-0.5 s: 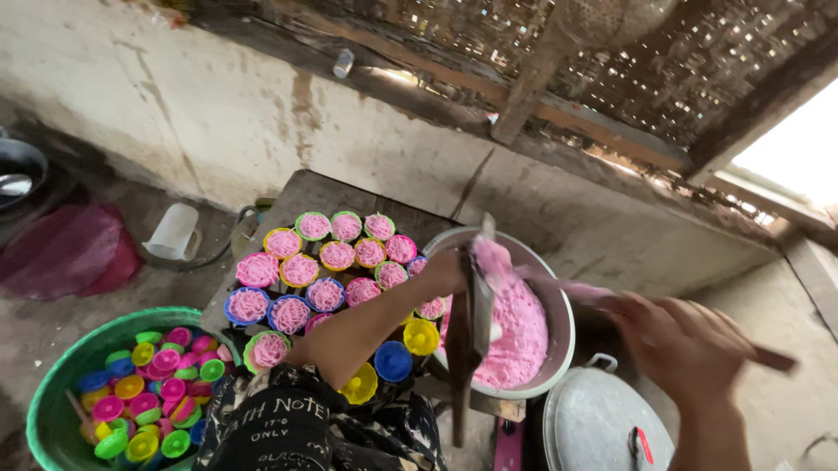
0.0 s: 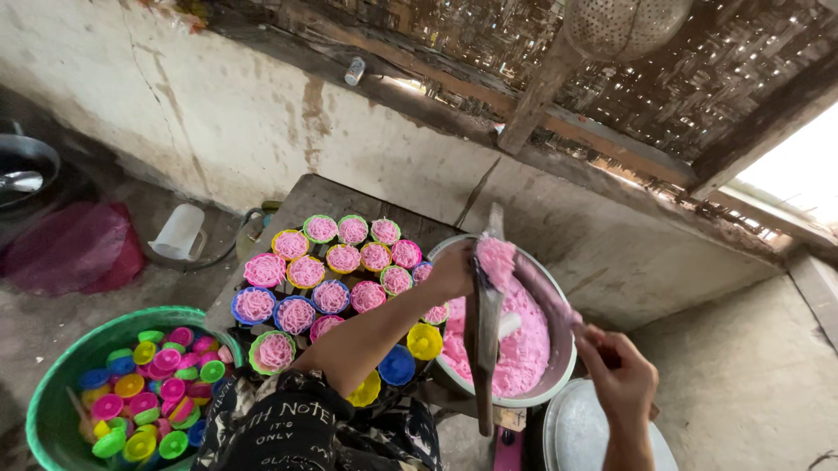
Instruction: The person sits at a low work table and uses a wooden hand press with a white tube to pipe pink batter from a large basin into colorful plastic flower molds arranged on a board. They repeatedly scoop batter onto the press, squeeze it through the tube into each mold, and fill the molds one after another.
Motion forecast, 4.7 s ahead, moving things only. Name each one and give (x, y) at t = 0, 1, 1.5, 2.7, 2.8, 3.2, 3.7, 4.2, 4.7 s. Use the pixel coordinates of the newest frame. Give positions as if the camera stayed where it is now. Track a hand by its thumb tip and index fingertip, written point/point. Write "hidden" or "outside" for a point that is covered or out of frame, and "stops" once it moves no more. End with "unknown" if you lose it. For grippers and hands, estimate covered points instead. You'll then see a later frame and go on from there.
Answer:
dark wooden press base with tube: (490, 277) (436, 239) (406, 272) (415, 303) (429, 303) (516, 364) (452, 312) (445, 301) (434, 309)
wooden press handle with white plunger: (481, 340) (481, 340) (470, 379) (434, 287) (454, 281) (529, 279) (463, 274) (447, 270) (433, 278)
wooden-handled batter spatula: (571, 318) (557, 339) hidden hidden hidden (514, 386) stops
left hand: (495, 273)/(496, 256) (453, 256)/(459, 246) (407, 324)/(435, 271) (404, 331)/(401, 305) (412, 319)/(437, 260) (505, 268)/(540, 213) (403, 190)/(445, 193) (389, 187)/(426, 192) (378, 191)/(412, 201)
right hand: (577, 335)/(586, 327) (564, 357)/(574, 352) (545, 398)/(483, 340) (476, 396)/(457, 310) (521, 406)/(447, 336) (590, 350)/(490, 322) (546, 359)/(495, 358) (526, 355)/(490, 355) (508, 374)/(491, 374)

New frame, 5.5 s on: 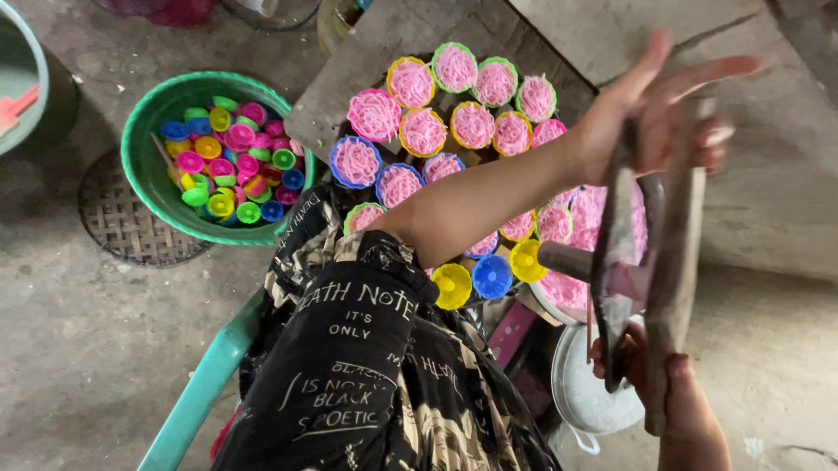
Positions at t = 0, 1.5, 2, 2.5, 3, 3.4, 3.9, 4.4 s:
dark wooden press base with tube: (613, 268) (573, 279) (540, 236) (381, 301) (390, 312) (383, 303) stops
wooden press handle with white plunger: (673, 268) (597, 280) (568, 246) (348, 234) (363, 242) (356, 235) (353, 236) (351, 241)
left hand: (655, 38)/(761, 68) (583, 94)/(617, 142) (540, 261)/(558, 224) (396, 231)/(403, 192) (404, 238)/(411, 201) (399, 235)/(408, 198) stops
right hand: (689, 363)/(606, 325) (610, 351)/(590, 349) (568, 309)/(560, 265) (495, 289)/(511, 235) (487, 281)/(510, 231) (503, 270)/(520, 239) (503, 264)/(521, 248) (508, 256)/(514, 245)

